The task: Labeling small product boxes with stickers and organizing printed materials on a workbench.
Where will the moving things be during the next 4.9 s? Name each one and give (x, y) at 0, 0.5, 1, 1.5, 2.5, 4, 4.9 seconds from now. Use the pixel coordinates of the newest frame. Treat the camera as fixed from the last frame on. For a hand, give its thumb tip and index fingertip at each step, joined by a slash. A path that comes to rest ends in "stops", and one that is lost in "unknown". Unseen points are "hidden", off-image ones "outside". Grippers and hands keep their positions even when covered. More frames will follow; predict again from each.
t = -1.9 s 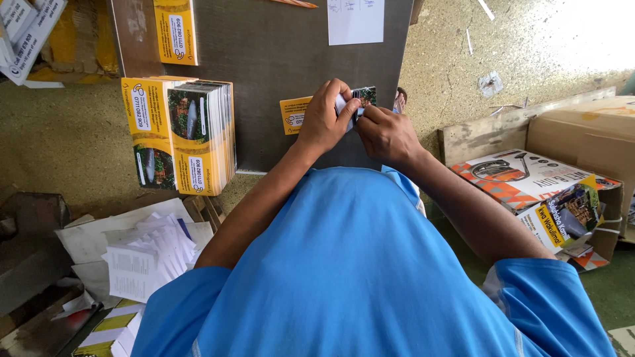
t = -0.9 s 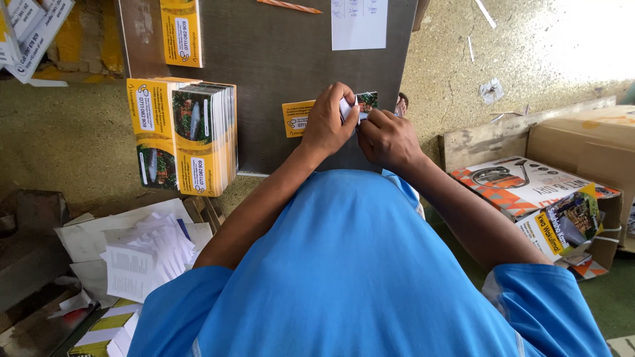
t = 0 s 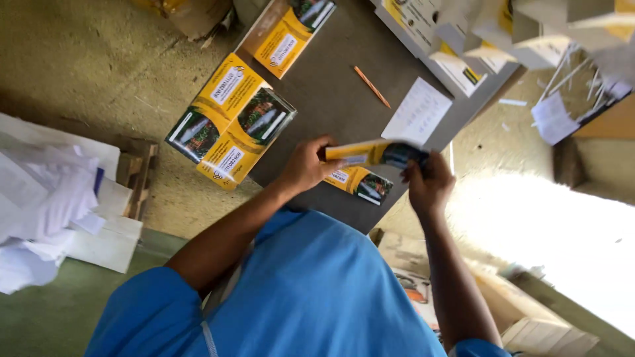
bundle of yellow printed flyers: (374, 154) (300, 37) (278, 31) (291, 30) (322, 55) stops
left hand: (345, 164)/(341, 152) (323, 86)/(275, 71) (311, 78)/(253, 67) (321, 81)/(272, 71) (386, 197)/(389, 193) (394, 195)/(400, 180) (393, 190)/(392, 182)
right hand: (410, 161)/(413, 162) (343, 13)/(348, 0) (331, 25)/outside (339, 33)/outside (379, 213)/(392, 205) (382, 203)/(383, 208) (380, 203)/(383, 210)

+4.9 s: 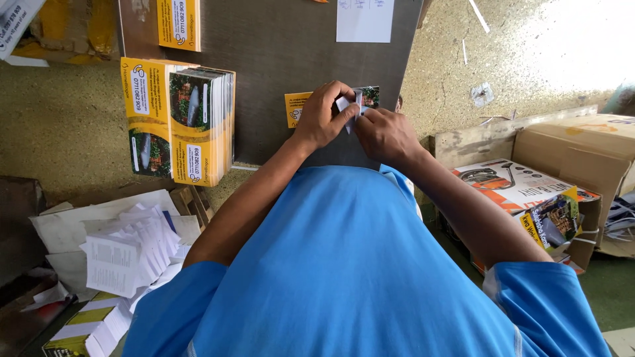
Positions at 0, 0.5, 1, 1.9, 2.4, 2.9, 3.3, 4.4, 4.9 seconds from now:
left hand: (357, 106)/(355, 97) (360, 107)/(352, 97) (348, 103)/(354, 80) (360, 106)/(351, 99) (354, 102)/(352, 97) (357, 102)/(350, 96) (342, 96)/(351, 97) (347, 96)/(351, 95) (357, 103)/(349, 97)

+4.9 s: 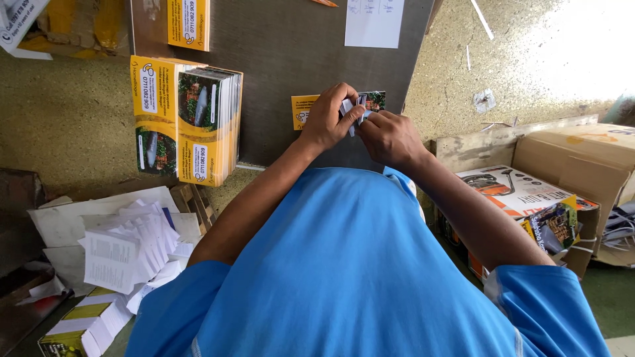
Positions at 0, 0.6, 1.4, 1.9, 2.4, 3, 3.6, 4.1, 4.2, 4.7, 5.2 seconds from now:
left hand: (364, 107)/(356, 101) (349, 102)/(358, 100) (351, 102)/(357, 84) (366, 107)/(355, 100) (352, 101)/(360, 92) (364, 105)/(355, 100) (354, 100)/(357, 98) (360, 105)/(355, 94) (356, 105)/(355, 84) (362, 112)/(358, 112) (355, 108)/(364, 102)
right hand: (360, 127)/(369, 135) (362, 127)/(377, 132) (360, 126)/(373, 133) (360, 126)/(370, 134) (361, 124)/(374, 131) (360, 126)/(368, 132) (364, 123)/(372, 131) (362, 126)/(369, 130) (378, 118)/(385, 115) (372, 140)/(385, 121) (378, 126)/(386, 132)

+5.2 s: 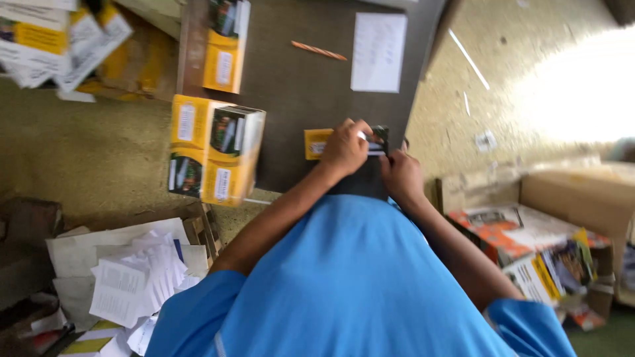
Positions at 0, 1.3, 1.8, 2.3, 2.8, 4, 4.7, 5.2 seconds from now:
left hand: (361, 140)/(368, 136) (376, 138)/(366, 133) (362, 135)/(369, 133) (374, 136)/(367, 133) (363, 136)/(372, 123) (364, 137)/(367, 138) (375, 139)/(362, 131) (370, 137)/(363, 131)
right hand: (382, 157)/(389, 163) (371, 157)/(377, 162) (371, 157)/(380, 162) (371, 158)/(375, 162) (372, 157)/(385, 161) (374, 153)/(383, 161) (369, 156)/(377, 160) (366, 160)/(383, 162)

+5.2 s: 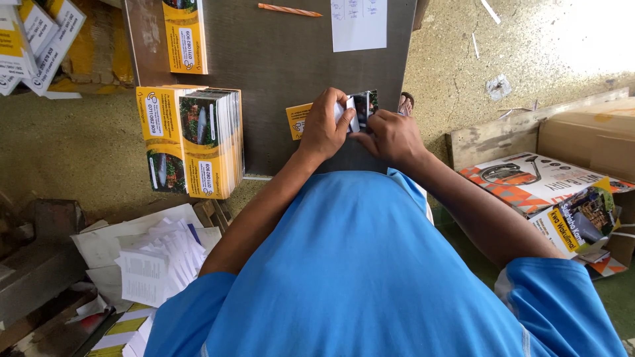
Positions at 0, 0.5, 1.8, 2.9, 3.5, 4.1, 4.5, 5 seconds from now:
bundle of yellow printed flyers: hidden hidden hidden hidden hidden hidden (338, 112) (351, 124)
left hand: (354, 108)/(346, 102) (361, 110)/(350, 99) (364, 108)/(351, 101) (350, 106)/(351, 98) (357, 108)/(348, 101) (348, 109)/(346, 99) (363, 114)/(337, 77) (328, 136)/(319, 117)
right hand: (354, 134)/(374, 133) (357, 129)/(368, 132) (359, 129)/(370, 134) (358, 127)/(370, 134) (359, 126)/(368, 133) (357, 129)/(370, 135) (373, 89)/(367, 115) (371, 125)/(374, 120)

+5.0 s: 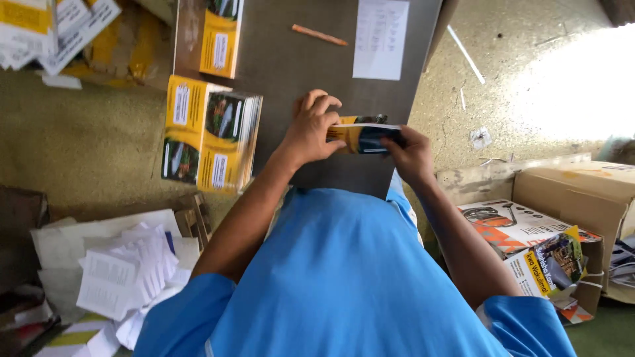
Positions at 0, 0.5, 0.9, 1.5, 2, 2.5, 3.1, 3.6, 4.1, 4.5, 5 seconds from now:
bundle of yellow printed flyers: (363, 138) (341, 175) (344, 147) (223, 18) (212, 31) (215, 22) (215, 21) (209, 27) (213, 37) stops
orange striped pen: (319, 35) (319, 35) (319, 35) (319, 35) (319, 35) (319, 35) (319, 35) (319, 42) (386, 24) (382, 51) (403, 26)
left hand: (341, 147)/(335, 128) (321, 176)/(317, 174) (316, 167)/(305, 161) (227, 65)/(215, 49) (229, 69)/(203, 69) (221, 62)/(208, 61) (217, 64)/(207, 60) (194, 55)/(194, 67) (292, 28)/(212, 2) (307, 36)/(297, 15) (348, 72)/(345, 44)
right hand: (381, 141)/(385, 136) (375, 171)/(368, 164) (379, 133)/(380, 126) outside (235, 3)/outside (241, 4)/outside outside (327, 45)/(313, 30) (387, 37)/(377, 35) (377, 76)/(375, 61) (404, 18)/(386, 17)

